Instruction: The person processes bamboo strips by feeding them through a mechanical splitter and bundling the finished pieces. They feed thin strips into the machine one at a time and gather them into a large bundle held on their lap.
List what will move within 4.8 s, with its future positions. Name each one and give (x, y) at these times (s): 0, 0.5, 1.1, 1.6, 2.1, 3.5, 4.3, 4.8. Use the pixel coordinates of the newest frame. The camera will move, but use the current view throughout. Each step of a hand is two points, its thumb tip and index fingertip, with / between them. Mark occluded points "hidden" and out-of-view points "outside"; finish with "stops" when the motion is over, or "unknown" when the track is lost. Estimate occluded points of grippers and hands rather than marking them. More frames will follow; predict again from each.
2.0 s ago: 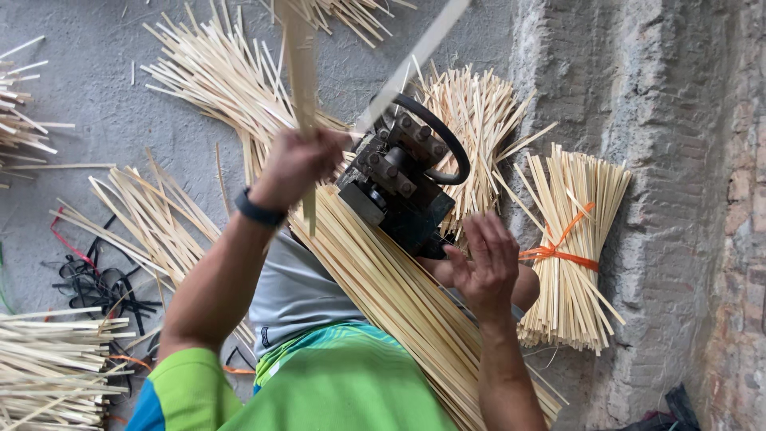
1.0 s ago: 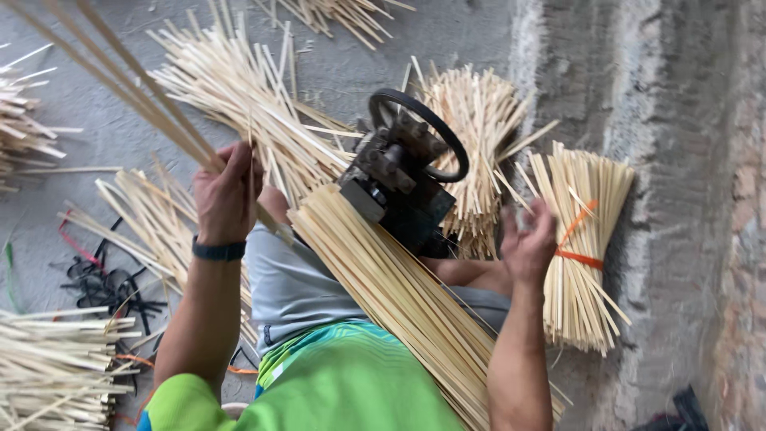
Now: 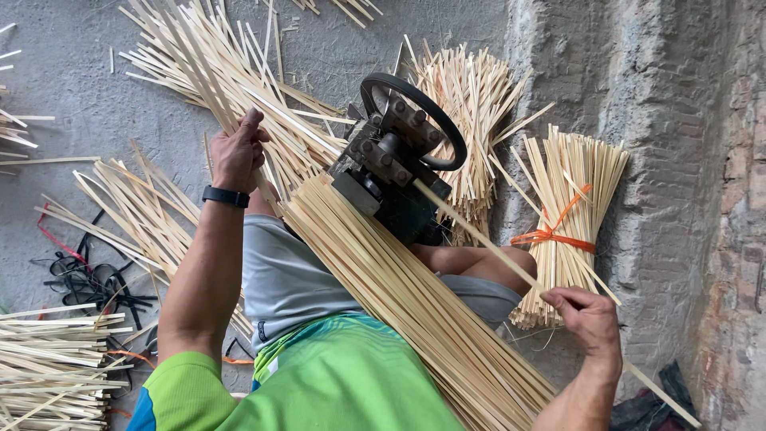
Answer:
handful of split bamboo strips: (215, 96) (274, 85) (220, 60) (237, 79) (242, 91) (403, 91) (239, 88) (227, 98)
thin bamboo strip: (551, 297) (396, 170) (255, 76) hidden hidden hidden hidden hidden
thin bamboo strip: hidden hidden hidden (489, 295) (535, 276) (566, 91) hidden hidden
thin bamboo strip: hidden hidden hidden hidden hidden hidden (483, 239) (319, 111)
left hand: (254, 110)/(260, 122) (314, 98)/(316, 102) (243, 43)/(255, 35) (229, 54)/(248, 59) (284, 96)/(287, 105) (390, 191)/(396, 188) (285, 119)/(298, 126) (288, 119)/(275, 118)
right hand: (541, 296)/(542, 291) (489, 245)/(494, 249) (433, 282)/(432, 278) (471, 285)/(469, 278) (516, 263)/(523, 262) (442, 230)/(461, 192) (471, 233)/(478, 229) (443, 252)/(447, 247)

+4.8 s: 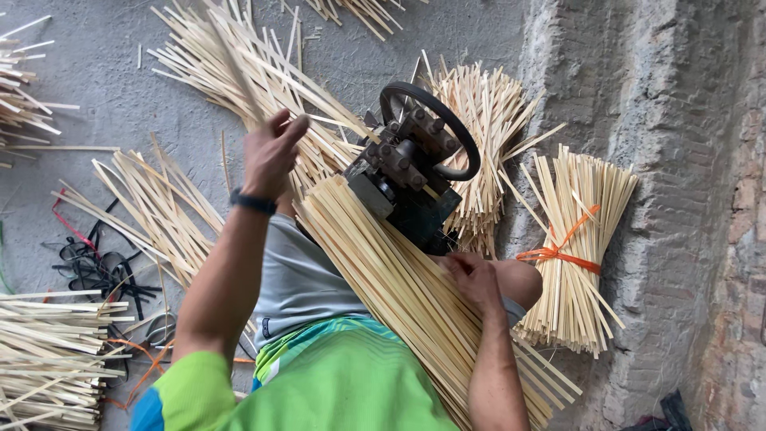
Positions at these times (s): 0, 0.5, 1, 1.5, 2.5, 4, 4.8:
handful of split bamboo strips: (248, 96) (309, 55) (185, 72) (287, 81) (216, 68) (275, 103) (174, 111)
thin bamboo strip: (335, 114) (322, 61) hidden hidden hidden hidden hidden
thin bamboo strip: hidden (490, 314) (519, 293) (448, 209) (256, 128) hidden hidden
thin bamboo strip: hidden hidden hidden hidden (533, 283) (395, 53) hidden
left hand: (305, 119)/(292, 118) (334, 64)/(337, 74) (189, 62)/(204, 61) (325, 94)/(331, 106) (240, 58)/(264, 59) (317, 146)/(325, 160) (255, 178)/(271, 188)
right hand: (446, 260)/(450, 255) (442, 278)/(443, 275) (510, 287)/(509, 286) (486, 240)/(490, 259) (522, 280)/(528, 278) (421, 232)/(430, 207) (528, 193)/(566, 176)

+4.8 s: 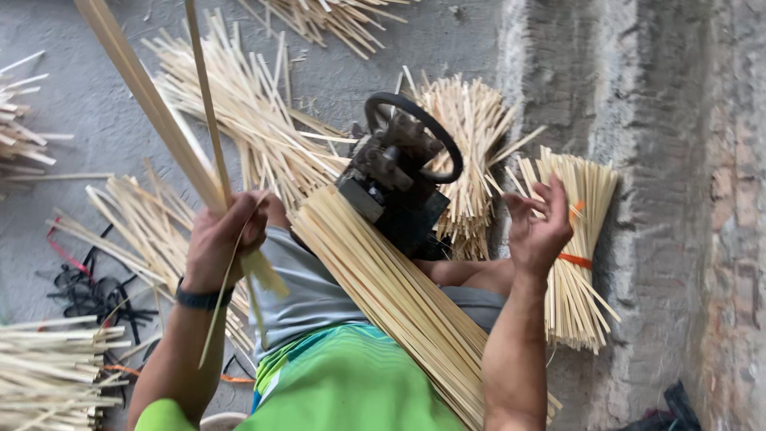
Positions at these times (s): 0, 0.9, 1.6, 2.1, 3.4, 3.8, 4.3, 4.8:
handful of split bamboo strips: (174, 138) (231, 169) (242, 192) (267, 187) (122, 224) (156, 260) stops
thin bamboo strip: hidden (287, 125) (377, 189) (409, 152) hidden hidden hidden hidden
thin bamboo strip: hidden hidden hidden hidden hidden hidden (470, 286) (531, 291)
left hand: (250, 199)/(265, 208) (260, 209)/(260, 210) (272, 256)/(292, 248) (279, 227)/(298, 225) (152, 239)/(155, 236) (211, 245)/(184, 244) unknown
right hand: (511, 200)/(545, 183) (403, 252)/(405, 237) (495, 174)/(491, 171) (517, 222)/(491, 200) (472, 281)/(464, 279) (449, 287)/(449, 282) (471, 284)/(474, 276) (505, 267)/(510, 264)

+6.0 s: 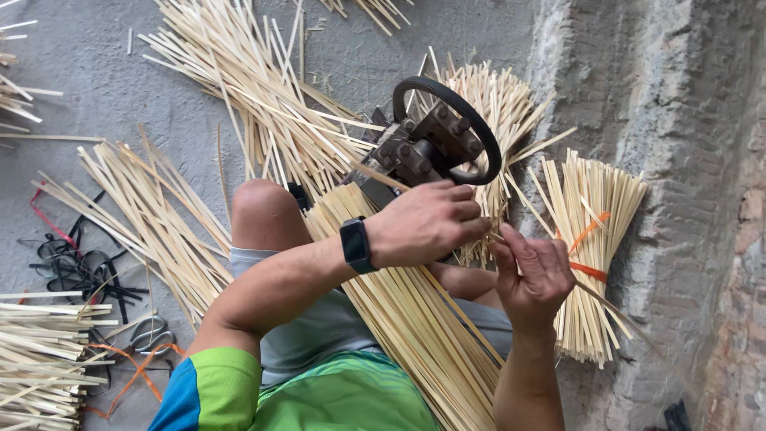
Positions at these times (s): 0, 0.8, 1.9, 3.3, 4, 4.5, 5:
small bunch of split bamboo strips: hidden hidden (311, 60) (307, 82) (259, 98) (315, 87) (323, 87)
thin bamboo strip: (491, 233) (395, 144) hidden hidden hidden hidden hidden
thin bamboo strip: hidden hidden hidden hidden (542, 308) (453, 211) (349, 87)
left hand: (472, 237)/(487, 223) (376, 99)/(381, 100) (335, 74)/(343, 90) (291, 62)/(311, 56) (265, 71)/(291, 77) (365, 101)/(365, 96) (359, 93)/(359, 80)
right hand: (491, 247)/(512, 227) (482, 235)/(485, 233) (523, 271)/(529, 271) (439, 310)/(439, 302) (530, 304)/(533, 298) (500, 260)/(507, 251) (452, 310)/(452, 301)

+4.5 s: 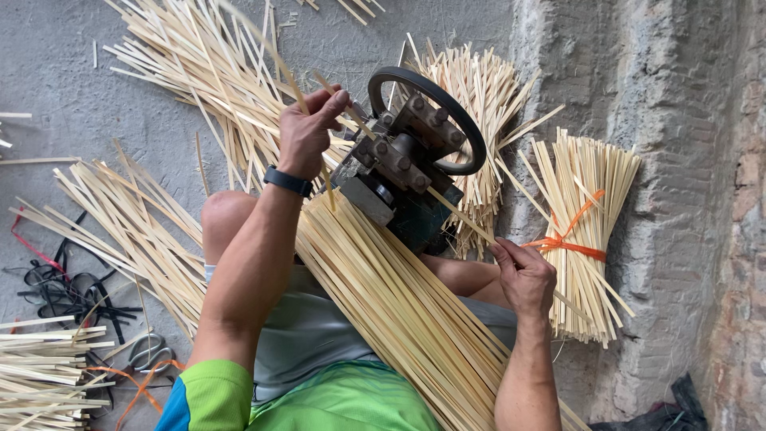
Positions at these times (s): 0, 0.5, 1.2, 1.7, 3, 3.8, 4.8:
small bunch of split bamboo strips: (290, 84) (298, 82) (251, 85) (300, 87) (294, 80) (256, 68) (288, 90)
thin bamboo strip: (443, 201) (325, 81) hidden hidden hidden hidden hidden
thin bamboo strip: hidden hidden (530, 278) (345, 109) hidden hidden hidden
thin bamboo strip: hidden hidden hidden hidden hidden (493, 316) (484, 236)
left hand: (342, 95)/(343, 89) (336, 87)/(336, 73) (289, 78)/(287, 78) (335, 90)/(339, 80) (333, 87)/(340, 80) (241, 62)/(262, 59) (332, 94)/(331, 88)
right hand: (494, 248)/(501, 239) (448, 301)/(448, 292) (506, 254)/(511, 252) (475, 273)/(476, 267) (498, 255)/(505, 255) (471, 300)/(472, 294) (493, 250)/(500, 240)

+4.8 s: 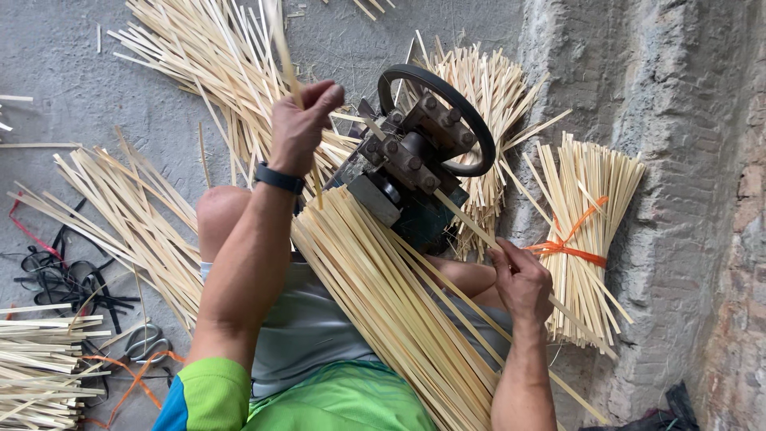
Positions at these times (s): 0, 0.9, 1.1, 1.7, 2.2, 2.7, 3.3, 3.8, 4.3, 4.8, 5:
small bunch of split bamboo strips: (293, 84) (423, 60) (595, 198) (559, 75) (265, 65) (316, 70) (277, 64) (298, 69) (259, 70) (236, 57) (270, 64)
thin bamboo strip: hidden hidden hidden (549, 249) (562, 279) (354, 96) hidden hidden hidden hidden hidden
thin bamboo strip: hidden hidden hidden hidden hidden hidden (553, 295) (390, 145) (310, 73) hidden hidden
thin bamboo strip: hidden hidden hidden hidden hidden hidden hidden hidden (465, 312) (548, 291) (473, 225)
left hand: (337, 90)/(336, 83) (417, 93)/(431, 67) (536, 184)/(547, 166) (495, 110)/(507, 105) (303, 62)/(309, 68) (350, 74)/(358, 71) (293, 52)/(306, 57) (347, 84)/(347, 78) (294, 56)/(305, 49) (261, 40)/(255, 45) (324, 68)/(323, 66)
right hand: (493, 251)/(500, 241) (501, 252)/(525, 222) (527, 243)/(569, 202) (554, 248)/(557, 251) (484, 225)/(492, 222) (466, 255)/(469, 249) (513, 268)/(518, 260) (486, 245)/(491, 237) (447, 301)/(446, 297) (501, 246)/(503, 243) (480, 231)/(484, 230)

